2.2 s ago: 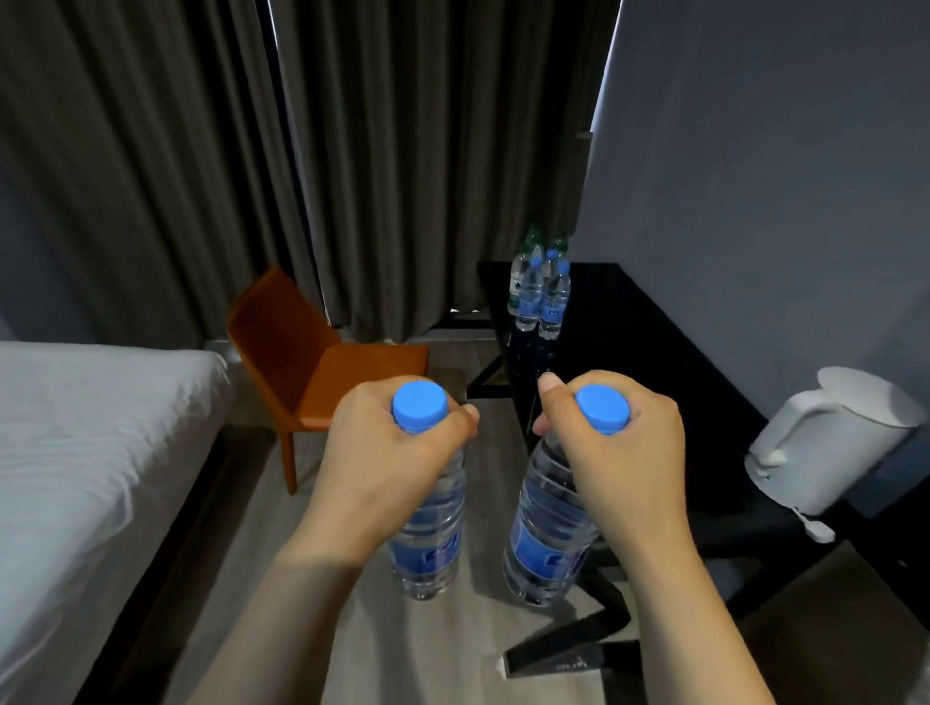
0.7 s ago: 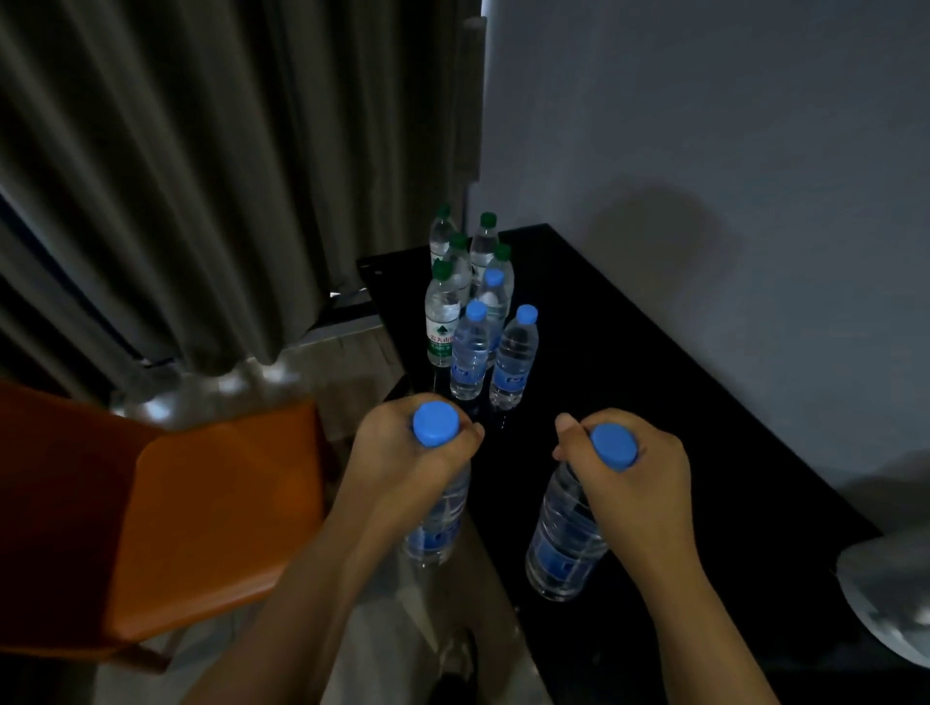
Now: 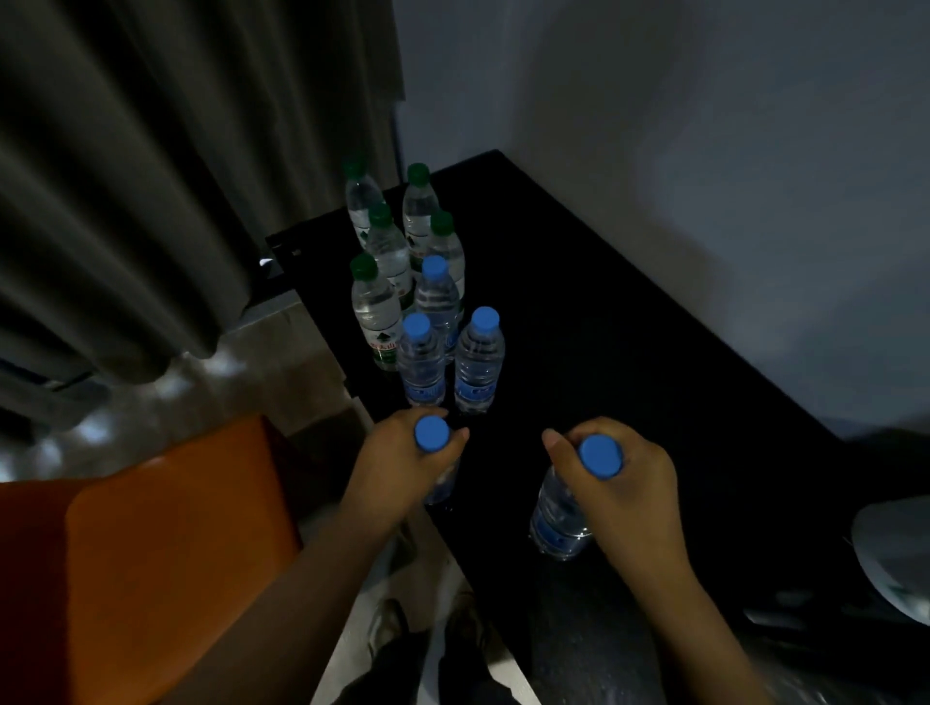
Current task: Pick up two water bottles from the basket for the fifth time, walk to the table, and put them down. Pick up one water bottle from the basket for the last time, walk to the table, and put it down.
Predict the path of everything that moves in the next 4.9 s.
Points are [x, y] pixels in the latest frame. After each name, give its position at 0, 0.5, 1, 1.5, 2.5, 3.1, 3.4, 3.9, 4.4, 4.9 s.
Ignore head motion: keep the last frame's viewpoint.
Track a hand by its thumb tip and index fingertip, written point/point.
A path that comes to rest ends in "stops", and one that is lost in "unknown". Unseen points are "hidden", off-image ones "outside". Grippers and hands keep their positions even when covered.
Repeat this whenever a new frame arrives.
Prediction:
blue-capped water bottle: [437, 465] [446, 436] [449, 435] [450, 434] [449, 430] [451, 422] [451, 422] [451, 422] [451, 422] hidden
blue-capped water bottle: [567, 504] [551, 500] [522, 448] [509, 424] [518, 419] [518, 419] [518, 419] [518, 419] [518, 419] hidden
left hand: [463, 434]/[450, 415] [463, 397]/[464, 393] [468, 395]/[457, 387] [467, 395]/[456, 389] [465, 396]/[455, 390] [443, 447]/[431, 371] [422, 472]/[424, 421] [505, 647]/[528, 591] outside unknown
right hand: [549, 435]/[564, 465] [529, 432]/[543, 449] [509, 390]/[518, 407] [496, 367]/[504, 382] [532, 469]/[550, 425] [526, 492]/[540, 438] [514, 510]/[539, 454] outside outside unknown

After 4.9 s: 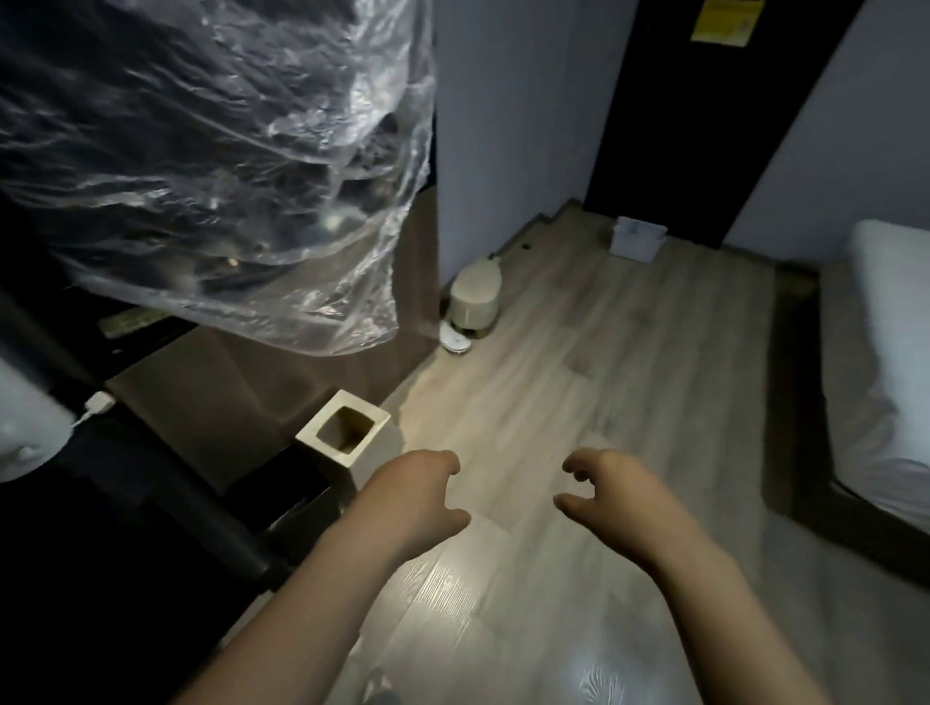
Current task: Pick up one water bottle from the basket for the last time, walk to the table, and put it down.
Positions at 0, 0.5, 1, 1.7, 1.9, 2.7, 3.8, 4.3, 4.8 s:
left hand: [475, 502]/[466, 451] [553, 341]/[549, 311] [574, 246]/[575, 228] [617, 174]/[614, 165] [614, 161]/[612, 154] [618, 124]/[616, 125] [647, 91]/[646, 91] [646, 100]/[643, 102] [648, 119]/[641, 121]
right hand: [555, 493]/[560, 459] [614, 342]/[621, 326] [621, 251]/[631, 243] [652, 179]/[658, 177] [643, 172]/[648, 171] [644, 137]/[649, 136] [665, 105]/[668, 106] [666, 111]/[668, 112] [669, 132]/[670, 135]

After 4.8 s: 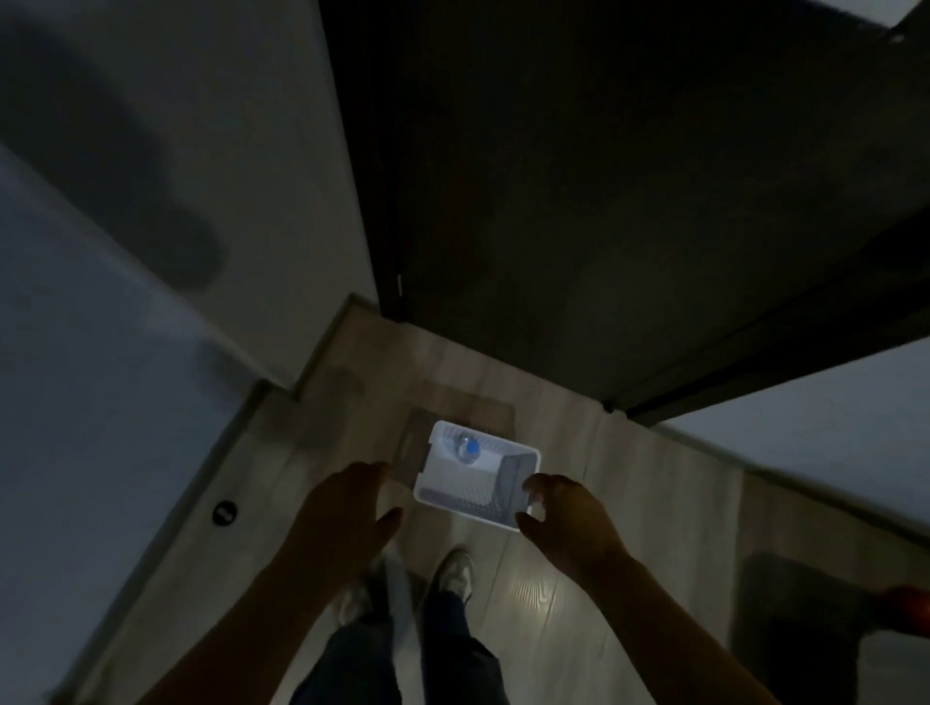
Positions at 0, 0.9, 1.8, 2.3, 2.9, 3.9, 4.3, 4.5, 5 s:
blue-capped water bottle: [465, 448] [465, 448] [468, 448] [445, 450] [374, 391] hidden hidden hidden hidden
left hand: [405, 492]/[391, 450] [411, 442]/[405, 429] [407, 444]/[402, 429] [376, 435]/[367, 411] [270, 407]/[250, 371] unknown
right hand: [514, 513]/[520, 487] [472, 451]/[483, 436] [467, 452]/[473, 440] [441, 451]/[450, 433] [367, 390]/[363, 355] unknown

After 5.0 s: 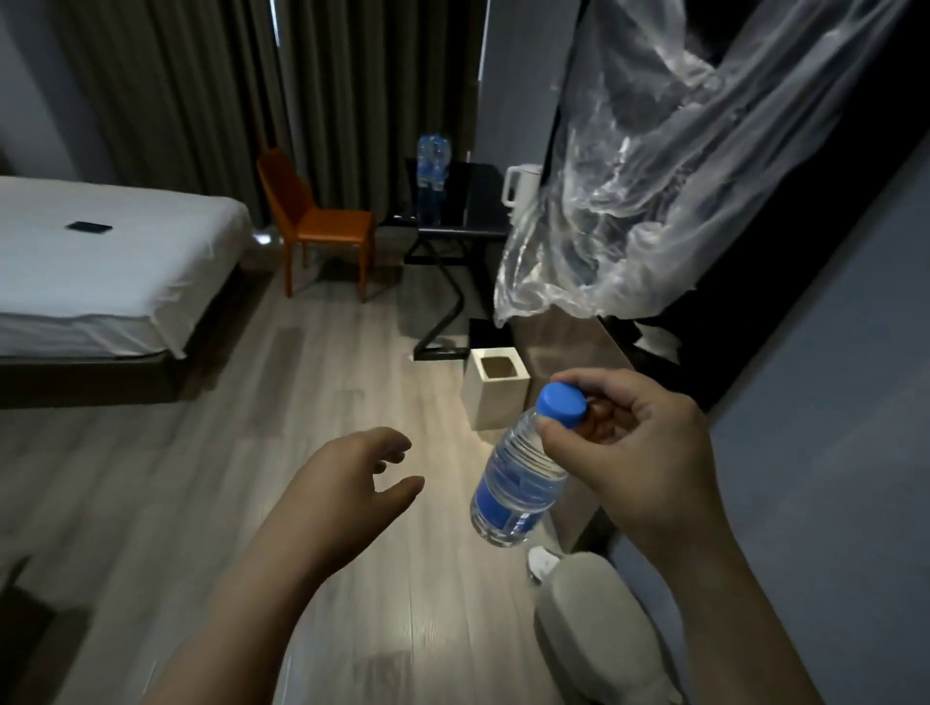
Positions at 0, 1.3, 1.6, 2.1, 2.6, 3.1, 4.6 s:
blue-capped water bottle: [522, 472] [353, 219] [373, 182] [383, 168] [367, 143] [383, 140] [418, 142]
left hand: [421, 475]/[414, 439] [320, 236]/[318, 228] [341, 200]/[337, 194] [355, 181]/[351, 178] [347, 156]/[347, 152] [366, 150]/[365, 147] [402, 142]/[404, 143]
right hand: [541, 427]/[548, 385] [359, 206]/[358, 196] [377, 175]/[374, 166] [385, 161]/[384, 152] [372, 140]/[373, 135] [387, 138]/[387, 131] [422, 143]/[424, 139]

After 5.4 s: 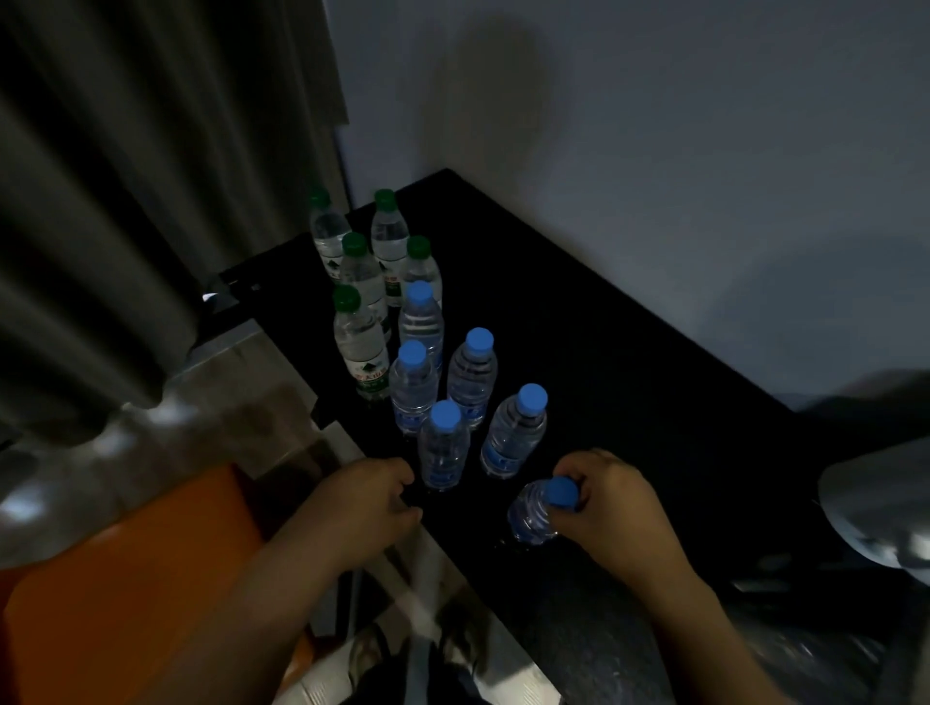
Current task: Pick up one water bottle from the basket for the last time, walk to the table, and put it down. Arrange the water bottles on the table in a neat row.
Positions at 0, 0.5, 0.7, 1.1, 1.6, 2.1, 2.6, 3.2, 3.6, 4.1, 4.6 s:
green-capped water bottle: [328, 233] [328, 233] [328, 233] [328, 233] [328, 233] [328, 233] [328, 233] [326, 223] [330, 226] [338, 180] [393, 124]
green-capped water bottle: [388, 238] [388, 238] [388, 238] [388, 238] [388, 238] [388, 238] [388, 238] [382, 238] [387, 244] [392, 214] [416, 179]
left hand: [421, 504]/[417, 469] [407, 496]/[407, 462] [409, 494]/[409, 459] [363, 449]/[368, 408] [326, 376]/[331, 344] [325, 279]/[327, 253] [301, 202]/[306, 183] [320, 203]/[335, 178] [329, 210]/[330, 198] [338, 163]/[342, 154] [400, 114]/[404, 105]
right hand: [548, 518]/[549, 488] [543, 522]/[546, 495] [539, 513]/[541, 476] [484, 439]/[486, 425] [426, 360]/[431, 340] [431, 261]/[438, 234] [389, 205]/[402, 187] [375, 199]/[391, 183] [374, 204]/[387, 196] [386, 173]/[397, 171] [412, 139]/[424, 138]

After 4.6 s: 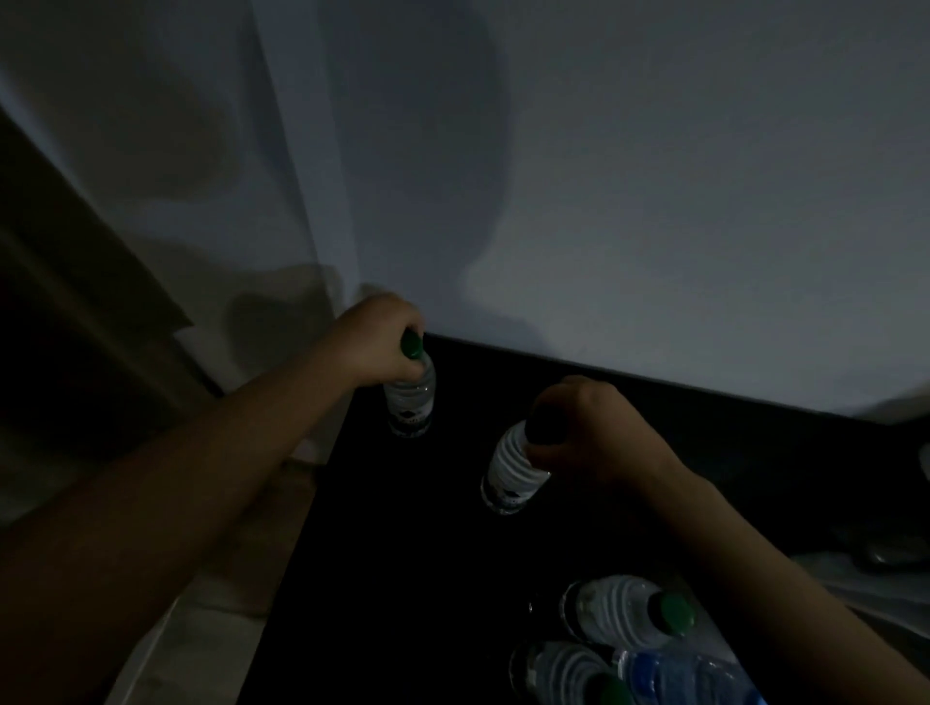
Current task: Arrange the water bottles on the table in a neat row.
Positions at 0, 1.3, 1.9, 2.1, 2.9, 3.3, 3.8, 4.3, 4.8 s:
green-capped water bottle: [410, 387] [443, 317] stops
green-capped water bottle: [517, 464] [508, 397] [501, 330] [496, 323] stops
left hand: [416, 369]/[411, 352] [447, 291]/[444, 276] [448, 290]/[443, 279] [450, 288]/[444, 279] [449, 282]/[446, 277] [455, 287]/[451, 269] [508, 395]/[504, 366] [580, 596]/[578, 540] outside/[623, 655]
right hand: [528, 441]/[535, 423] [515, 360]/[520, 351] [509, 292]/[516, 286] [502, 284]/[512, 280] [494, 287]/[504, 281] [532, 346]/[542, 327] [608, 474]/[613, 445] [688, 620]/[689, 585] [668, 647]/[659, 601]

